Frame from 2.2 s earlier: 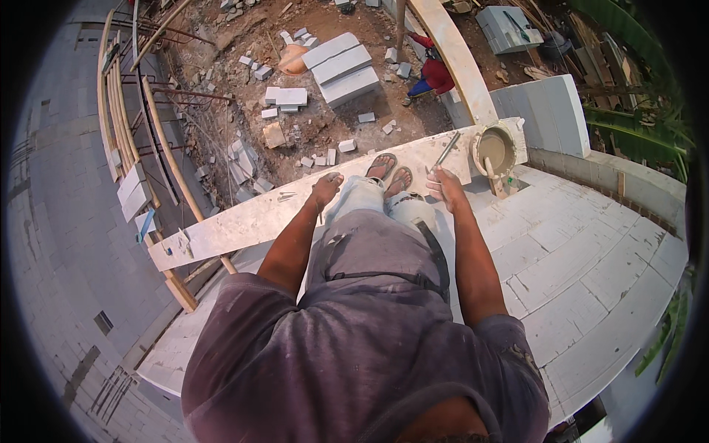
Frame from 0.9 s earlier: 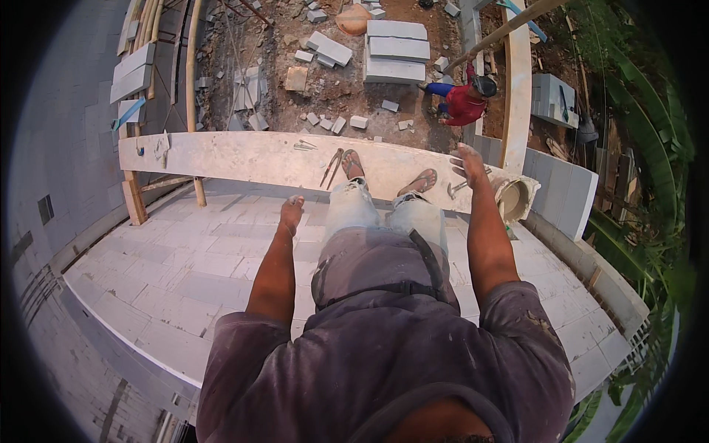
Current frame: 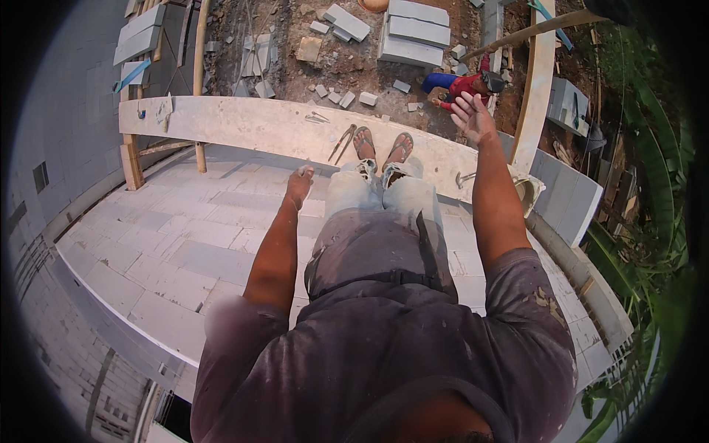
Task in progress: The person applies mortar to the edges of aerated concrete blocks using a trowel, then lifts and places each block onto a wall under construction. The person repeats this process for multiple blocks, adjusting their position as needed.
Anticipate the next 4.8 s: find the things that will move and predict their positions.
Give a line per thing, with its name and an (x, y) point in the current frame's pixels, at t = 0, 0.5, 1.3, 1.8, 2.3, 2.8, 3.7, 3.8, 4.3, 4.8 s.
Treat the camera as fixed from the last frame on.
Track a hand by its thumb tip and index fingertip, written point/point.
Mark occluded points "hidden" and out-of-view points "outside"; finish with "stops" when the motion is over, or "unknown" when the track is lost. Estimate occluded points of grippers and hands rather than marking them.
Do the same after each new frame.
chipped light gray concrete block: (412, 52) (412, 52) (412, 52) (412, 52) (412, 52) (412, 52) (364, 105) (362, 102) (349, 85) (337, 67)
left hand: (312, 170)/(311, 170) (340, 163)/(335, 160) (350, 157)/(347, 156) (329, 167)/(318, 162) (302, 139)/(298, 137) (288, 152)/(278, 147) (304, 161)/(293, 149) (304, 161)/(294, 149) unknown
right hand: (475, 95)/(464, 94) (480, 118)/(471, 120) (463, 133)/(459, 133) (466, 141)/(463, 144) (446, 146)/(444, 149) (364, 100)/(367, 110) (386, 121)/(386, 122) (385, 118)/(385, 119) (383, 114)/(380, 119) (389, 102)/(381, 108)

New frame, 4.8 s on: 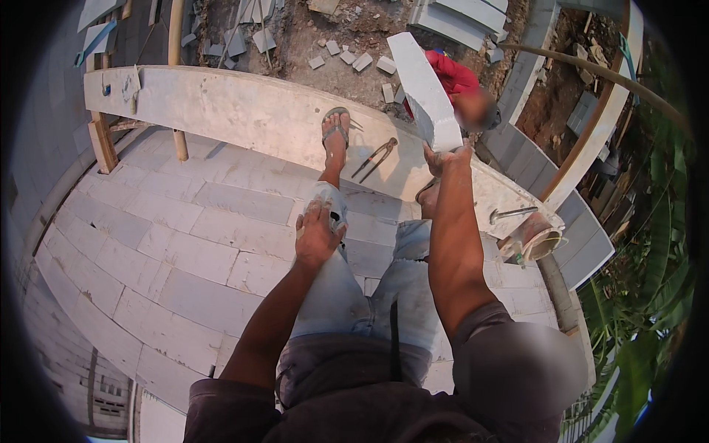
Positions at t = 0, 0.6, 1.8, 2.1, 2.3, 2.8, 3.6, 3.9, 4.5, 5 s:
chipped light gray concrete block: (425, 92) (360, 0) stops
right hand: (463, 138)/(448, 138) (460, 99)/(452, 110) (431, 169)/(428, 180) (429, 151)/(431, 162) (430, 151)/(430, 159) (434, 156)/(432, 162) (436, 149)/(434, 152) (439, 146)/(437, 149) (435, 152)/(431, 154) (438, 156)/(434, 158)

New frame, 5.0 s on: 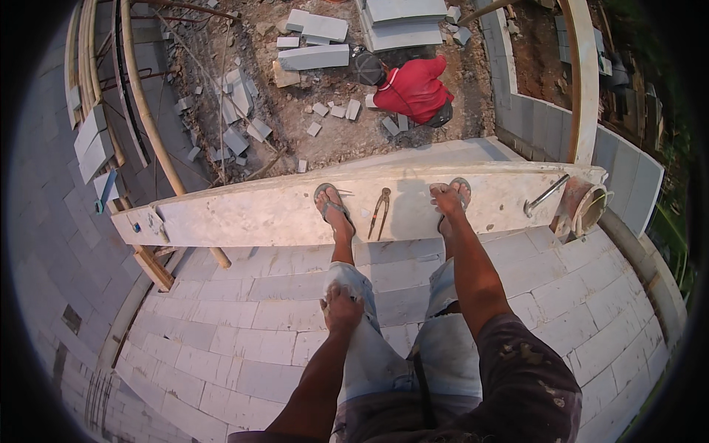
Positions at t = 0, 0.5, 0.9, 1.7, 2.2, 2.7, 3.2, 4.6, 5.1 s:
light gray concrete block: (405, 37) (405, 37) (405, 37) (405, 37) (397, 105) (401, 131) (299, 180) (186, 272) (177, 235)
left hand: (364, 297)/(346, 287) (364, 298)/(347, 288) (363, 300)/(346, 288) (358, 302)/(343, 287) (352, 308)/(335, 291) (354, 305)/(338, 290) (351, 294)/(338, 283) (233, 300)/(241, 299) (208, 263)/(221, 259)
right hand: (430, 187)/(430, 189) (428, 183)/(429, 187) (428, 182)/(428, 185) (409, 141)/(425, 132) (392, 128)/(398, 91) (403, 171)/(391, 124) (261, 295)/(199, 275) (177, 310)/(149, 305) (148, 284)/(116, 253)

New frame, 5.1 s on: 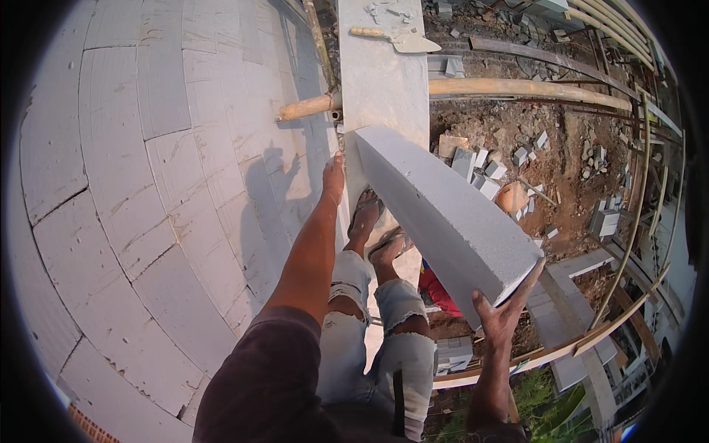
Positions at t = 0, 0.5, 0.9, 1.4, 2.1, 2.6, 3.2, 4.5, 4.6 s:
light gray concrete block: (445, 216) (453, 220) (400, 132) (392, 93) (391, 81) (391, 81) (391, 81) hidden hidden
light gray concrete block: hidden hidden hidden hidden (461, 257) (469, 273) (502, 338) (390, 87) (390, 85)
left hand: (336, 155)/(329, 160) (366, 121)/(365, 131) (316, 58)/(302, 70) (297, 58)/(283, 63) (325, 231)/(314, 221) (347, 228)/(338, 218) (443, 219)/(430, 216) (298, 22)/(282, 40) (299, 25)/(279, 41)
right hand: (473, 293)/(541, 261) (508, 304)/(533, 291) (493, 160)/(490, 157) (474, 120)/(469, 124) (435, 282)/(459, 288) (455, 290)/(482, 285) (469, 407)/(524, 392) (499, 99)/(486, 107) (498, 100)/(489, 112)

